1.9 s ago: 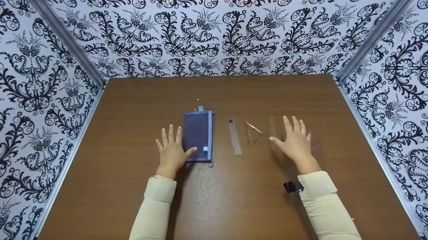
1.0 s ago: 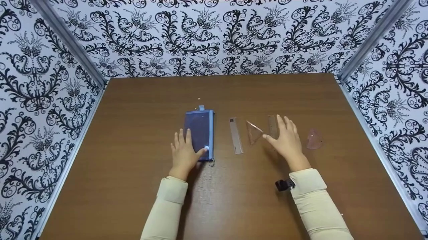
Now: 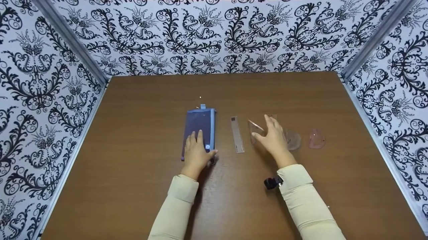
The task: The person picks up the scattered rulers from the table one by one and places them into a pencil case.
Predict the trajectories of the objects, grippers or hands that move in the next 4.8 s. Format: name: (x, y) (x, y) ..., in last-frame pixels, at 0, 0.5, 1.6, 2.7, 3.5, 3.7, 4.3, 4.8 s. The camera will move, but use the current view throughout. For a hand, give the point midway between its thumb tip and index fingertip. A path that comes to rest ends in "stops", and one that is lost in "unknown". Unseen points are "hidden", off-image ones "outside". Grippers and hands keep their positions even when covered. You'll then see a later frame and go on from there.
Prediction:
right hand: (261, 126) (254, 127) (245, 130) (242, 133) (241, 137) stops

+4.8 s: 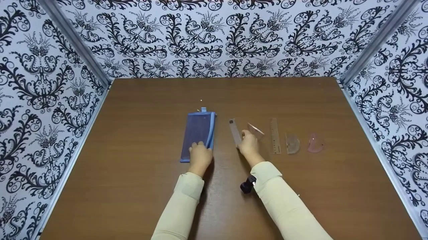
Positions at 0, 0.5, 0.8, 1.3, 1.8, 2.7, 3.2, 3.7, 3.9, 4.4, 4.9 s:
clear straight ruler with dark logo: (236, 135) (234, 135) (234, 136) (233, 135) (233, 135) (222, 137) (217, 138) (213, 137) (211, 137) (208, 135) hidden
right hand: (241, 141) (241, 141) (241, 142) (238, 142) (236, 141) (227, 142) (221, 143) (218, 141) (217, 140) (214, 139) (213, 138)

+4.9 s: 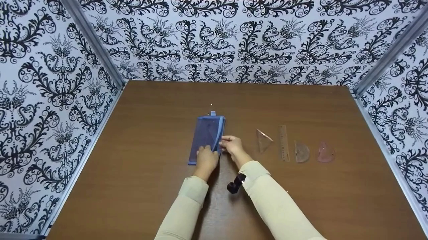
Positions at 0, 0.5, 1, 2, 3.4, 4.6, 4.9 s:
right hand: (221, 142) (220, 143) (219, 144) (223, 141) (233, 136) (249, 134) (253, 134)

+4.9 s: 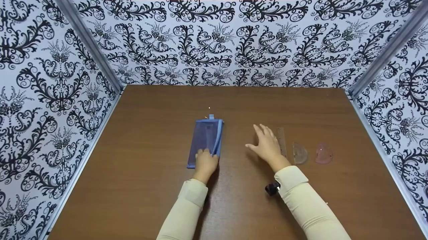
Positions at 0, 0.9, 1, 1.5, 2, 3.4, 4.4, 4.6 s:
right hand: (252, 136) (262, 139) (262, 139) (264, 141) stops

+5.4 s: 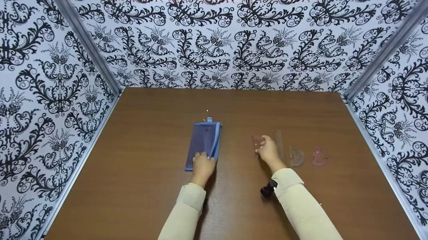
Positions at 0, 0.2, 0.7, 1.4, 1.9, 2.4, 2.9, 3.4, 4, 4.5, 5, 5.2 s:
clear pinkish triangle ruler: (257, 143) (257, 143) (254, 143) (249, 142) (246, 142) (239, 141) (231, 143) (227, 145) (223, 148) (221, 150) stops
right hand: (261, 145) (261, 144) (259, 142) (254, 142) (250, 142) (243, 142) (235, 144) (231, 147) (226, 149) (224, 150) stops

